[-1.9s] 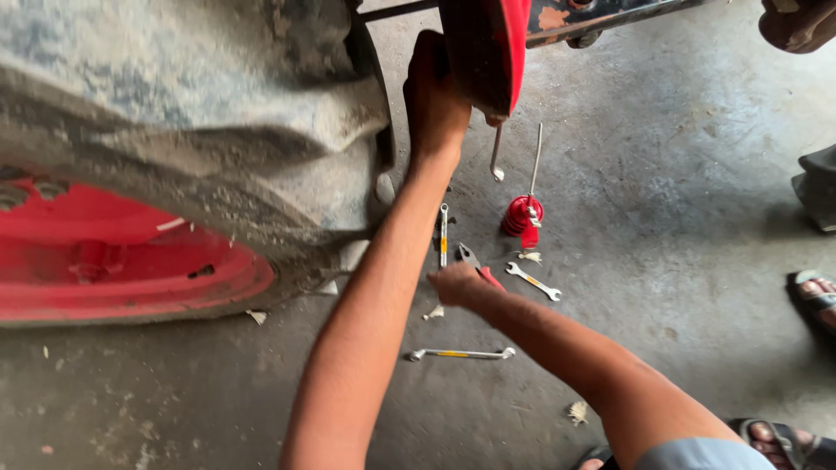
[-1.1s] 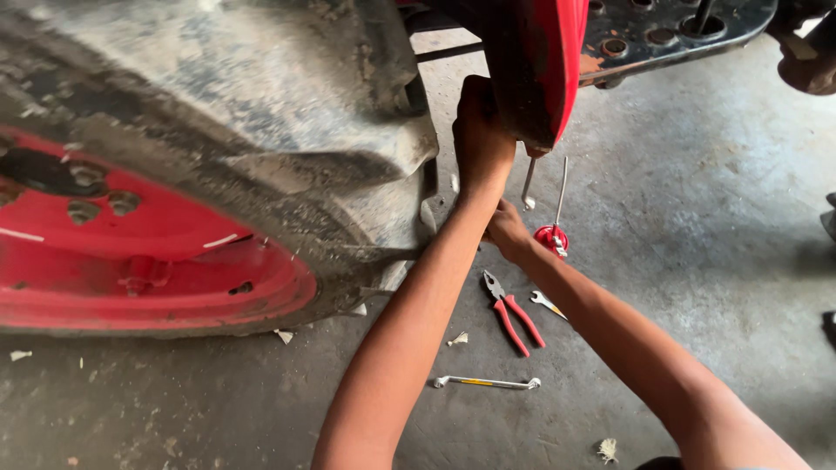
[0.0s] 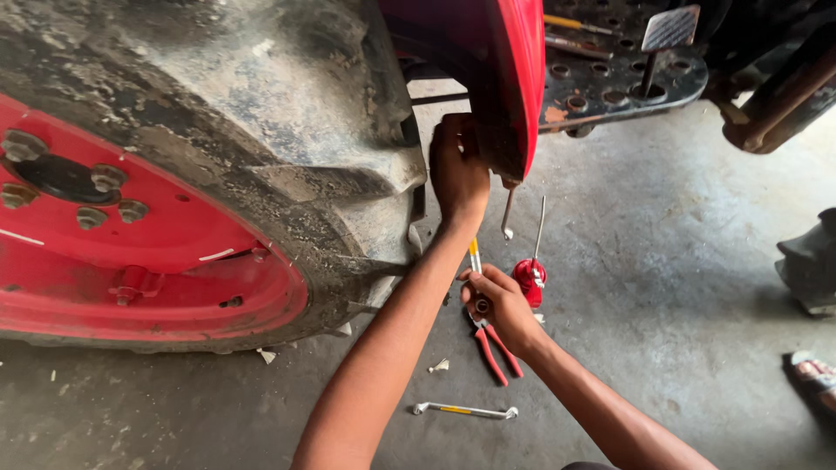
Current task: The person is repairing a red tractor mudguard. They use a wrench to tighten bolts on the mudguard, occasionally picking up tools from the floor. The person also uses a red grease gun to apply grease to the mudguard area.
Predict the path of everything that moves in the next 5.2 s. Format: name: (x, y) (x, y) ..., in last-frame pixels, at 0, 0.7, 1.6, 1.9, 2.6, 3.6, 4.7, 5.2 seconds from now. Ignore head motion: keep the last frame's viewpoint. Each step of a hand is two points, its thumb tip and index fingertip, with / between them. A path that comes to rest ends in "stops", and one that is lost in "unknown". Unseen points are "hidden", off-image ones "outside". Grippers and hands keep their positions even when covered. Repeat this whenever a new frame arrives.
ring spanner with yellow band: (474, 255) hidden hidden hidden hidden (489, 234) (474, 235) (493, 261)
plain silver ring spanner: (508, 205) (508, 205) (508, 205) hidden hidden hidden (480, 281) (469, 262)
left hand: (472, 132)/(475, 128) (466, 137)/(464, 133) (465, 135)/(468, 116) (464, 130)/(473, 120) (475, 136)/(467, 116) (480, 142)/(481, 143) (475, 177)/(474, 165) (473, 207)/(473, 208)
right hand: (475, 276)/(464, 282) (476, 232)/(477, 228) (468, 166)/(467, 154) (464, 167)/(462, 154) (478, 195)/(473, 190) (492, 197)/(475, 206) (477, 292)/(471, 285) (471, 249)/(466, 245)

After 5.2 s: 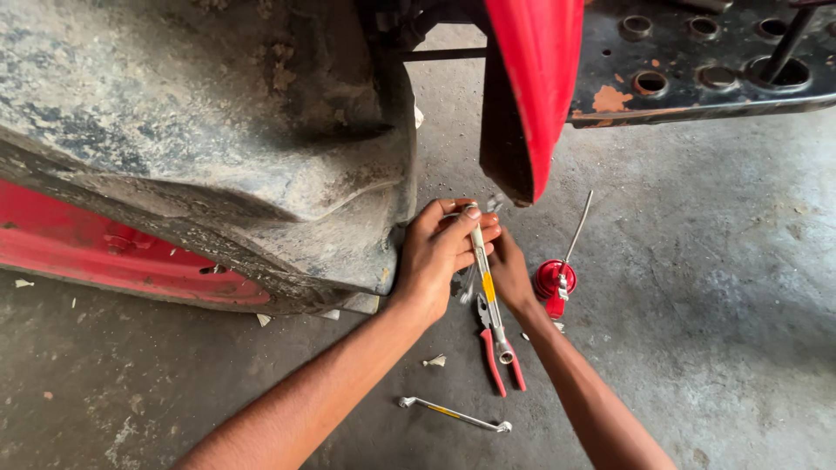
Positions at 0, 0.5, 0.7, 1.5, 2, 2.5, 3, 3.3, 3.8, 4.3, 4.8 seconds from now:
ring spanner with yellow band: (487, 285) (518, 298) (538, 274) hidden hidden (485, 197) (482, 201) (481, 203) (478, 207) (472, 230) (480, 203)
plain silver ring spanner: (477, 261) (550, 336) (555, 326) (557, 323) (574, 325) (576, 238) (579, 247) (539, 225) (585, 244) (494, 328) (489, 321)
left hand: (473, 212)/(476, 211) (488, 220)/(477, 203) (535, 326)/(559, 310) (495, 144)/(499, 133) (482, 136)/(495, 121) (493, 130)/(500, 111) (488, 136)/(497, 111) (490, 133)/(500, 112) (490, 130)/(489, 122) (492, 135)/(491, 130) (494, 143)/(494, 121)
right hand: (482, 246)/(478, 239) (529, 309)/(518, 302) (546, 281)/(539, 290) (539, 281)/(517, 275) (552, 280)/(530, 275) (567, 183)/(557, 182) (554, 160)/(548, 187) (539, 169)/(540, 169) (541, 170)/(539, 192) (499, 289)/(495, 292) (491, 305)/(470, 299)

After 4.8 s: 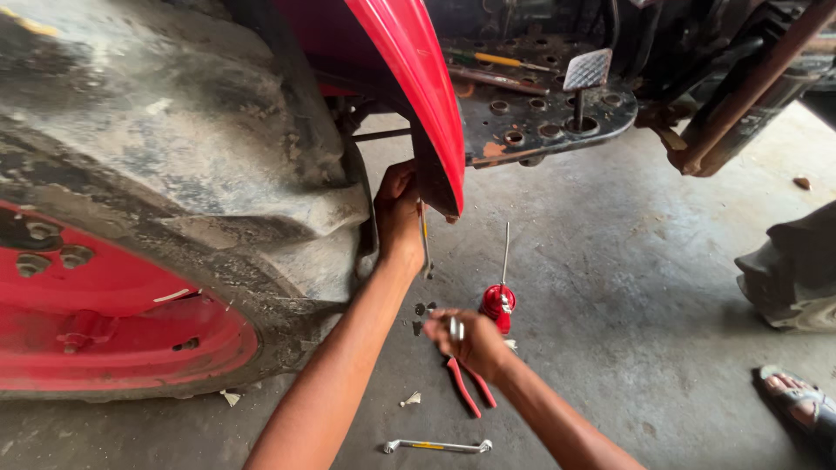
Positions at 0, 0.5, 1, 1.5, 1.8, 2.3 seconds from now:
plain silver ring spanner: (453, 329) (481, 240) (506, 236) (469, 240) (478, 241) (494, 244)
right hand: (451, 315)/(434, 315) (476, 211)/(484, 217) (471, 189)/(474, 202) (457, 201)/(464, 180) (450, 199)/(461, 179) (472, 194)/(472, 192)

